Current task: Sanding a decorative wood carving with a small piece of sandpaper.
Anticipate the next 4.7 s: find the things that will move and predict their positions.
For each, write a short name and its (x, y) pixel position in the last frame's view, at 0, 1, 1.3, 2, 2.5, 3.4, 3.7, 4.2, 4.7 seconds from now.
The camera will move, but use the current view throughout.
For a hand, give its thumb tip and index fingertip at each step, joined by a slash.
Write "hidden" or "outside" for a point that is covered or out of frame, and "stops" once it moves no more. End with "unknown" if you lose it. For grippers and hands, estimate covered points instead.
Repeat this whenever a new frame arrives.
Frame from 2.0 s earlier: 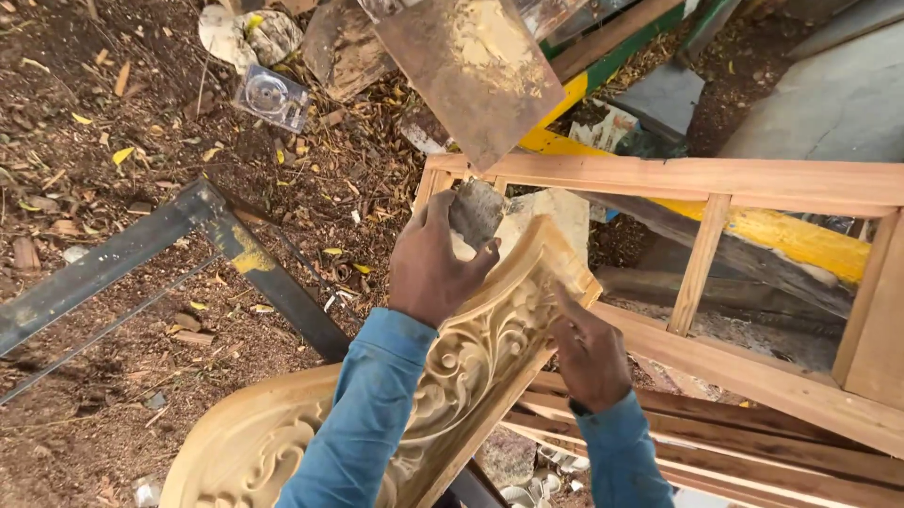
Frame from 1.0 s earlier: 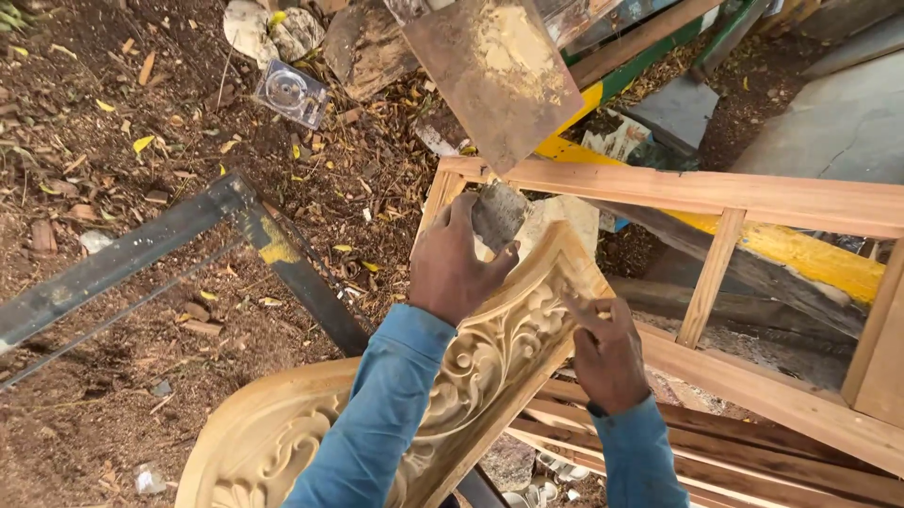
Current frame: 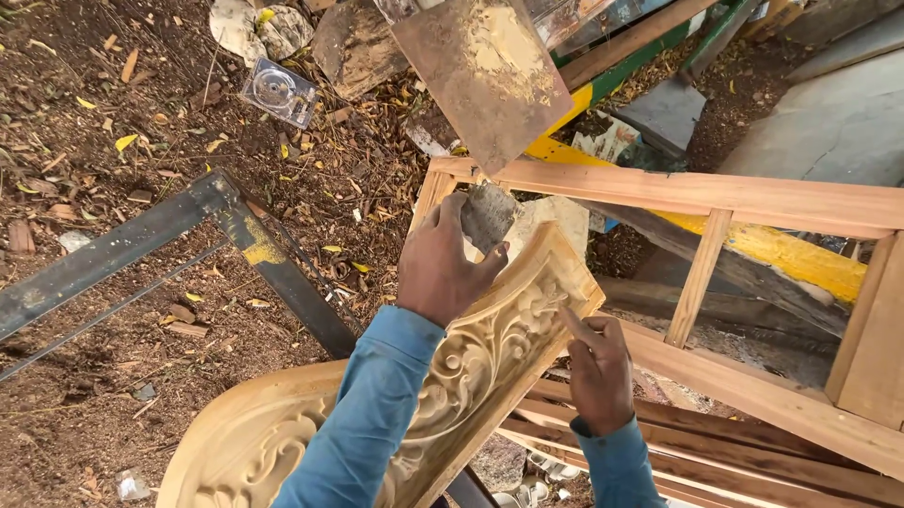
right hand: (576, 341)/(565, 310) (574, 308)/(555, 278) (616, 307)/(603, 281) (627, 330)/(588, 295) (627, 322)/(575, 282) (584, 361)/(571, 324) (553, 361)/(546, 323) (581, 363)/(561, 329) (580, 330)/(573, 293)

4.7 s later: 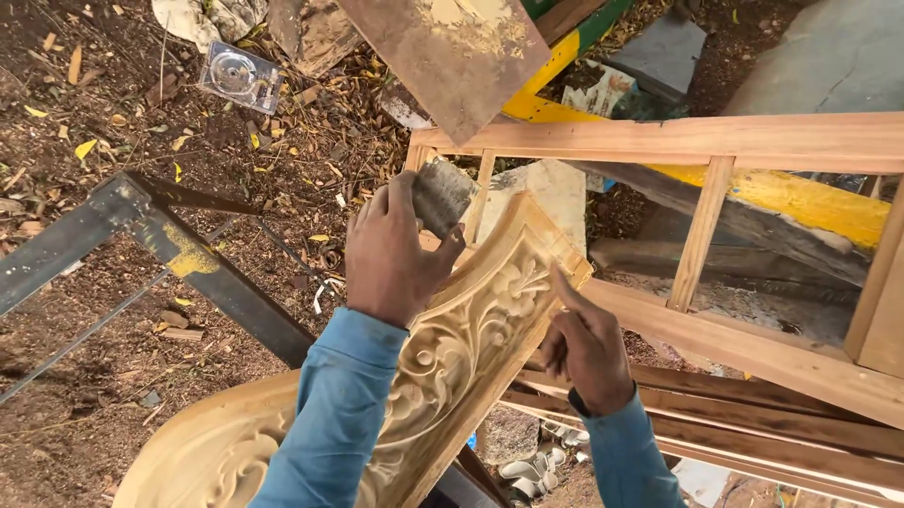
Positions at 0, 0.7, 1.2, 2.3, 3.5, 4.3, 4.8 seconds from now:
small flat grey sandpaper piece: (442, 196) (439, 200) (436, 198) (446, 202) (321, 364) outside outside
left hand: (459, 233)/(412, 178) (453, 239)/(405, 179) (448, 239)/(405, 178) (454, 241)/(408, 177) (381, 382)/(322, 334) outside outside
right hand: (563, 309)/(555, 268) (534, 324)/(523, 288) (550, 335)/(531, 299) (563, 313)/(562, 275) outside/(551, 483) outside outside

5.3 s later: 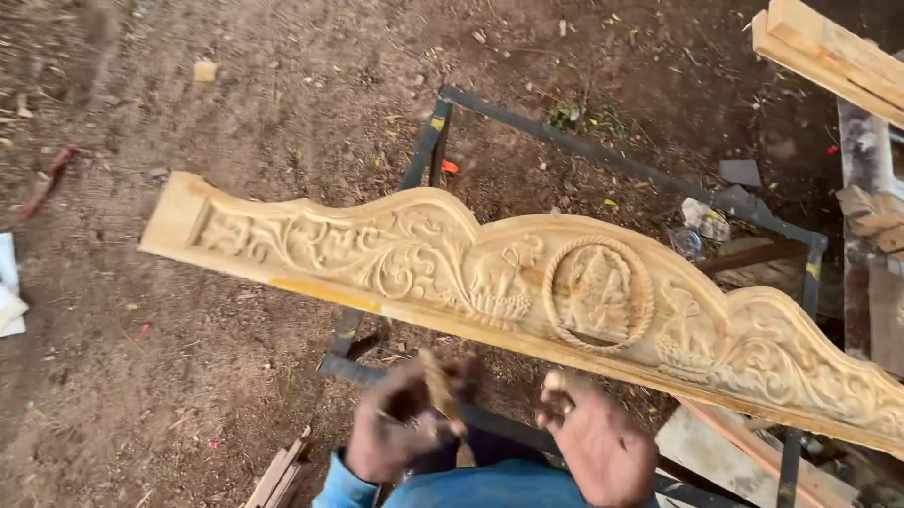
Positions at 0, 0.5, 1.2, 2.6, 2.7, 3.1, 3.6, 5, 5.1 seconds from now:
small flat grey sandpaper piece: (439, 387) (346, 300) (345, 131) (315, 152) (317, 149) (316, 151) (323, 158) (316, 207) (320, 209)
left hand: (450, 436)/(444, 361) (373, 323)/(341, 288) (350, 169)/(335, 115) (326, 184)/(308, 128) (328, 180)/(311, 125) (326, 184)/(311, 132) (331, 188)/(316, 136) (328, 229)/(307, 183) (329, 238)/(304, 194)
right hand: (612, 421)/(562, 387) (543, 280)/(518, 265) (526, 282)/(537, 297) (510, 274)/(505, 255) (510, 275)/(506, 256) (500, 266)/(503, 260) (498, 263)/(495, 250) (482, 280)/(483, 248) (487, 286)/(489, 254)

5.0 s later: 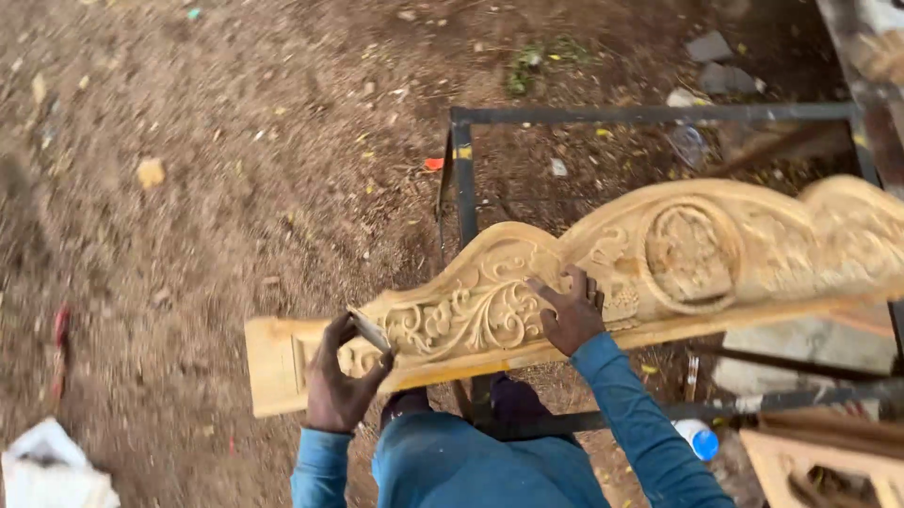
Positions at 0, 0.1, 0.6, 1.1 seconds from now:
small flat grey sandpaper piece: (369, 330) (372, 329) (425, 362) (421, 342)
left hand: (391, 347)/(347, 308) (396, 355)/(348, 321) (456, 375)/(399, 347) (447, 360)/(397, 321)
right hand: (545, 310)/(533, 277) (548, 309)/(536, 277) (542, 272)/(531, 259) (528, 295)/(522, 293)

